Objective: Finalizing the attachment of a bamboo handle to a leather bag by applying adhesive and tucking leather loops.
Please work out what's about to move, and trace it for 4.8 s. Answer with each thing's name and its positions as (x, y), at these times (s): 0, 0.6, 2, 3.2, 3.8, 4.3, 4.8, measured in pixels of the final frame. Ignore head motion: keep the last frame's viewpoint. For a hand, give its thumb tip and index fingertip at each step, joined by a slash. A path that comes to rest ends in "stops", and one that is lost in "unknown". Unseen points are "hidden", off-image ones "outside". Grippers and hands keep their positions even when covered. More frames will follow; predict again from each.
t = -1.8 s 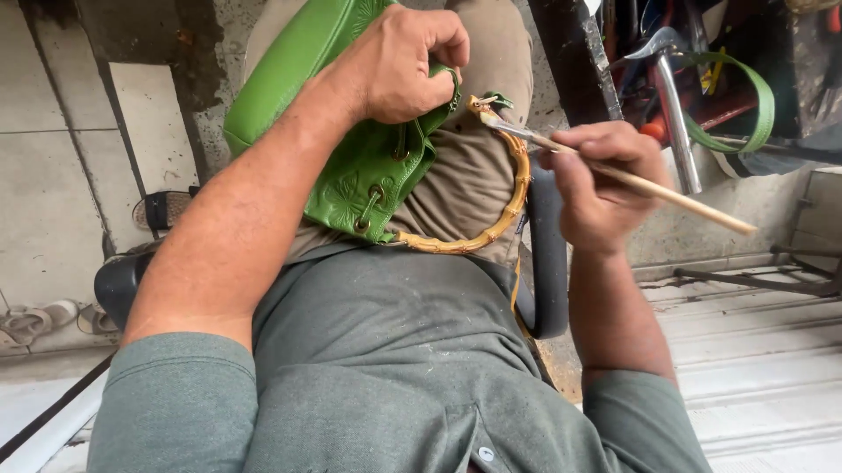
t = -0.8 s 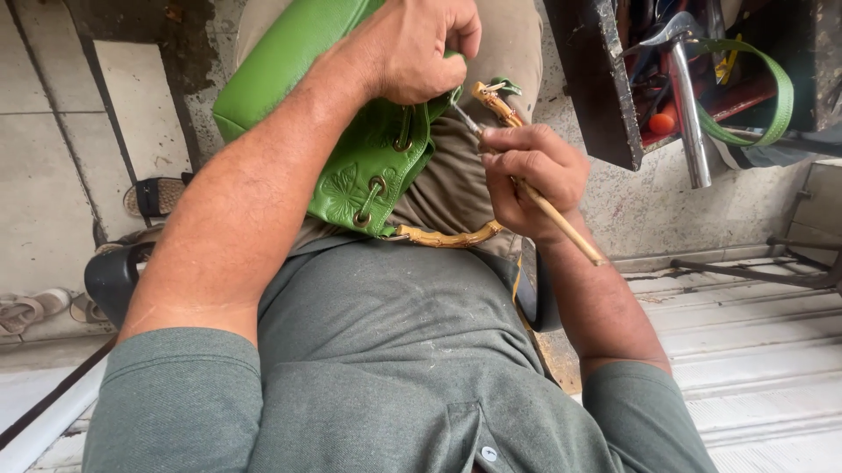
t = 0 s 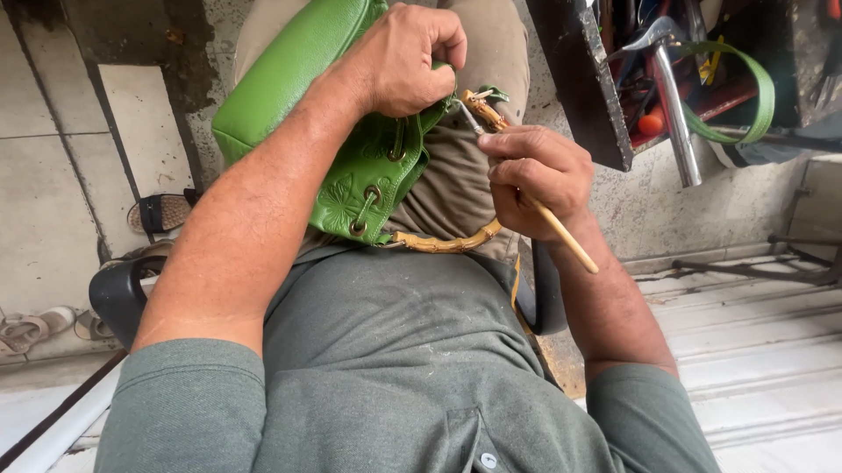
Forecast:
wooden-handled glue brush: (529, 191) (524, 180) (556, 174) (535, 164) (550, 159) (801, 134) (814, 121)
left hand: (438, 72)/(454, 74) (439, 73)/(453, 77) (433, 74)/(449, 76) (436, 71)/(449, 73) (437, 74)/(449, 78) (432, 74)/(438, 70) (426, 76)/(435, 71)
right hand: (502, 154)/(497, 179) (498, 142)/(496, 168) (500, 143)/(522, 157) (482, 132)/(495, 141) (490, 130)/(505, 141) (687, 123)/(728, 122) unknown

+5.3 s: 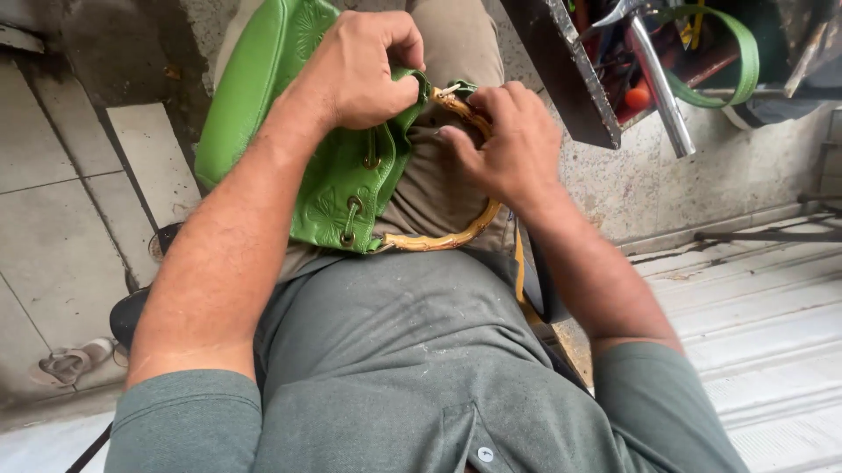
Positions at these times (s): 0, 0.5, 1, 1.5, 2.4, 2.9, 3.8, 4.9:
green leather bag: (316, 138) (319, 121) (310, 117) (309, 123) (335, 157) (246, 209) (297, 173) (336, 152)
curved bamboo handle: (491, 210) (494, 211) (501, 205) (506, 204) (503, 209) (486, 225) (507, 207) (582, 189)
left hand: (405, 75)/(414, 72) (441, 64)/(449, 73) (452, 75)/(474, 72) (453, 87)/(492, 23) (397, 153)/(422, 60) (301, 199)/(284, 118) (381, 221)/(374, 193) (379, 226)/(392, 204)
right hand: (448, 126)/(479, 102) (467, 115)/(462, 79) (465, 82)/(479, 100) (463, 103)/(477, 77) (469, 99)/(492, 83) (459, 171)/(471, 139) (443, 257)/(454, 253) (481, 258)/(470, 242)

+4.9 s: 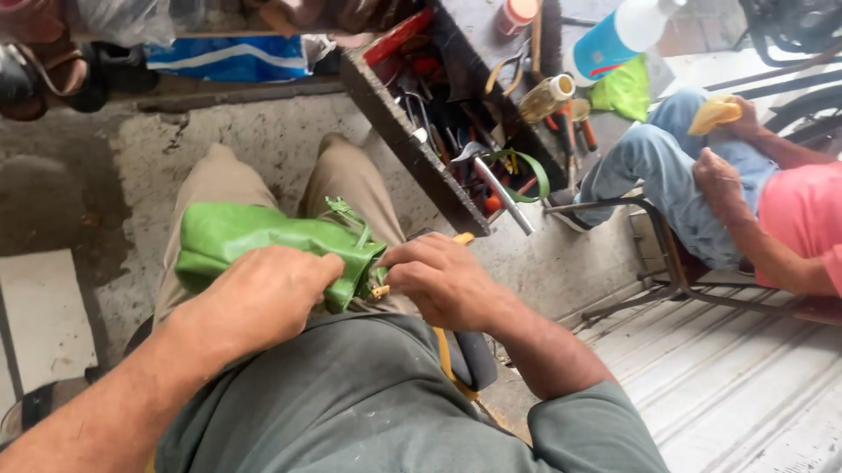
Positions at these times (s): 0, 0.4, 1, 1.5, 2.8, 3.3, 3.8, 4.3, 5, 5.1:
green leather bag: (279, 247) (268, 255) (263, 264) (264, 266) (294, 287) (292, 290) (285, 290) (285, 324) stops
curved bamboo handle: (454, 242) (392, 286) (414, 267) (420, 279) (459, 242) (461, 247) (450, 253) (428, 257) (421, 256) (427, 251)
left hand: (316, 302)/(326, 283) (325, 261)/(321, 258) (330, 271)/(314, 284) (331, 287)/(318, 294) (346, 335)/(347, 305) (355, 335)/(350, 306) (348, 316)/(350, 300) (333, 333)/(348, 296) (347, 317)/(343, 296) (351, 312)/(346, 299)
right hand: (397, 290)/(389, 286) (405, 278)/(403, 278) (393, 279)/(393, 276) (405, 298)/(397, 293) (399, 298)/(392, 288) (383, 299)/(380, 292) (381, 298)/(381, 300) (376, 303)/(386, 296) (370, 304)/(378, 300) (375, 306)/(378, 299)

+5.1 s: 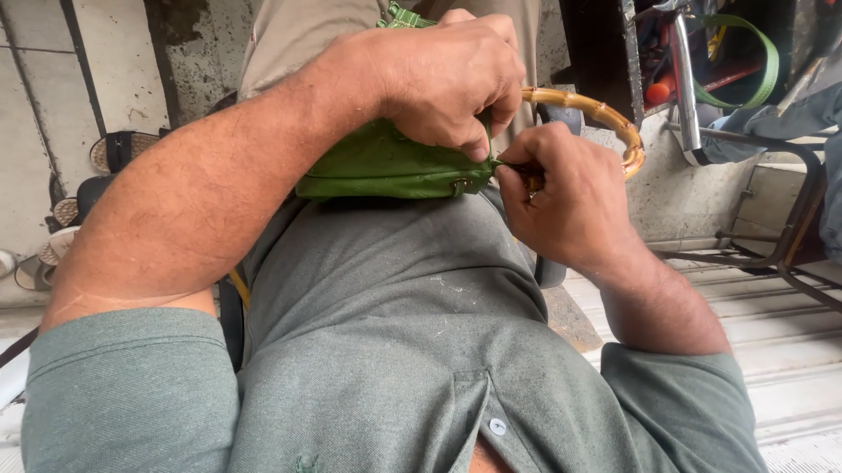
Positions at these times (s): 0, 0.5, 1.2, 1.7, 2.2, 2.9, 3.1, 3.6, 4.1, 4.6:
green leather bag: (395, 151) (415, 149) (411, 140) (399, 102) (383, 104) (387, 107) (386, 109) (383, 103) (397, 72) (394, 75)
curved bamboo handle: (616, 124) (637, 113) (609, 122) (582, 131) (567, 126) (566, 131) (564, 130) (557, 130) (506, 63) (507, 63)
left hand: (476, 166)/(476, 148) (498, 153)/(502, 141) (495, 152)/(489, 126) (467, 181)/(429, 179) (425, 170)/(416, 180) (426, 173)/(419, 182) (426, 178)/(421, 183) (434, 183)/(423, 174) (421, 108)/(423, 129) (421, 129)/(419, 162)
right hand: (508, 171)/(520, 163) (530, 170)/(532, 151) (509, 163)/(523, 156) (474, 167)/(490, 127) (456, 173)/(463, 148) (456, 181)/(468, 159) (452, 183)/(468, 133) (457, 175)/(468, 137) (481, 139)/(508, 105) (472, 140)/(499, 105)

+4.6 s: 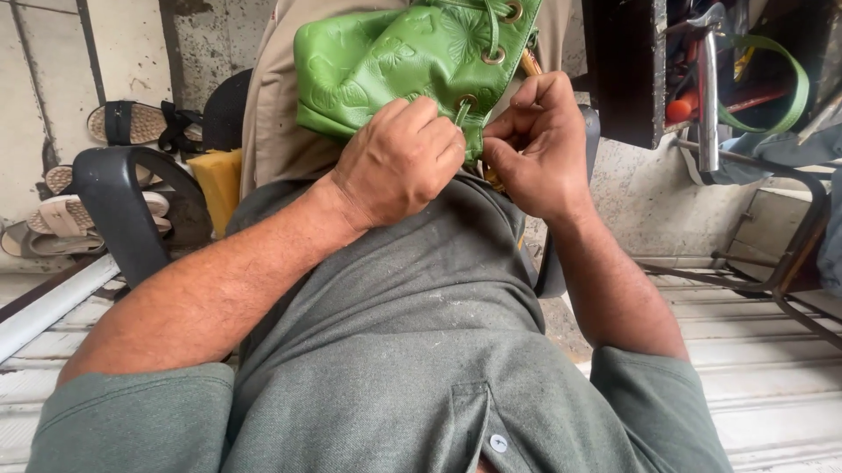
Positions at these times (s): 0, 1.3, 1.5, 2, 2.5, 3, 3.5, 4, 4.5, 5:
green leather bag: (414, 68) (418, 89) (417, 90) (419, 90) (416, 87) (411, 79) (410, 63) (409, 59) (455, 82) (459, 116)
curved bamboo handle: (531, 66) (547, 107) (545, 112) (546, 118) (550, 130) (549, 139) (548, 145) (547, 143) (567, 106) (563, 63)
left hand: (437, 127)/(432, 161) (454, 190)/(458, 160) (460, 177)/(453, 159) (464, 180)/(455, 162) (441, 151)/(431, 177) (439, 158)/(452, 162) (465, 161)/(460, 138) (470, 166)/(469, 149) (482, 158)/(497, 120) (497, 166)/(501, 100)
right hand: (487, 143)/(519, 109) (480, 164)/(518, 158) (475, 171)/(509, 167) (477, 182)/(510, 169) (459, 184)/(498, 148) (460, 180)/(481, 153) (466, 187)/(498, 168) (466, 184)/(499, 175) (545, 152)/(600, 130) (550, 135)/(579, 111)

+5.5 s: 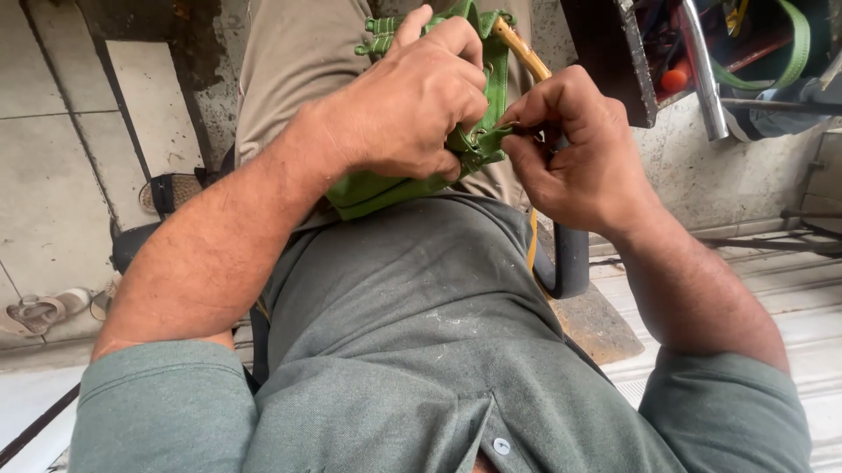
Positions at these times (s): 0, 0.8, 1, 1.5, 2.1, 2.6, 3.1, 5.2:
green leather bag: (428, 131) (429, 111) (433, 110) (441, 101) (442, 83) (450, 73) (451, 79) (438, 83)
curved bamboo handle: (537, 68) (552, 104) (545, 110) stops
left hand: (449, 180)/(436, 137) (422, 157)/(442, 94) (422, 167)/(432, 105) (428, 164)/(440, 99) (432, 166)/(449, 102) (436, 167)/(452, 104) (436, 168)/(445, 107) (445, 157)/(438, 88)
right hand: (515, 135)/(535, 121) (471, 200)/(490, 182) (722, 38)/(727, 41) outside (550, 114)/(557, 116) (606, 148)/(618, 145) (821, 42)/(808, 41) unknown

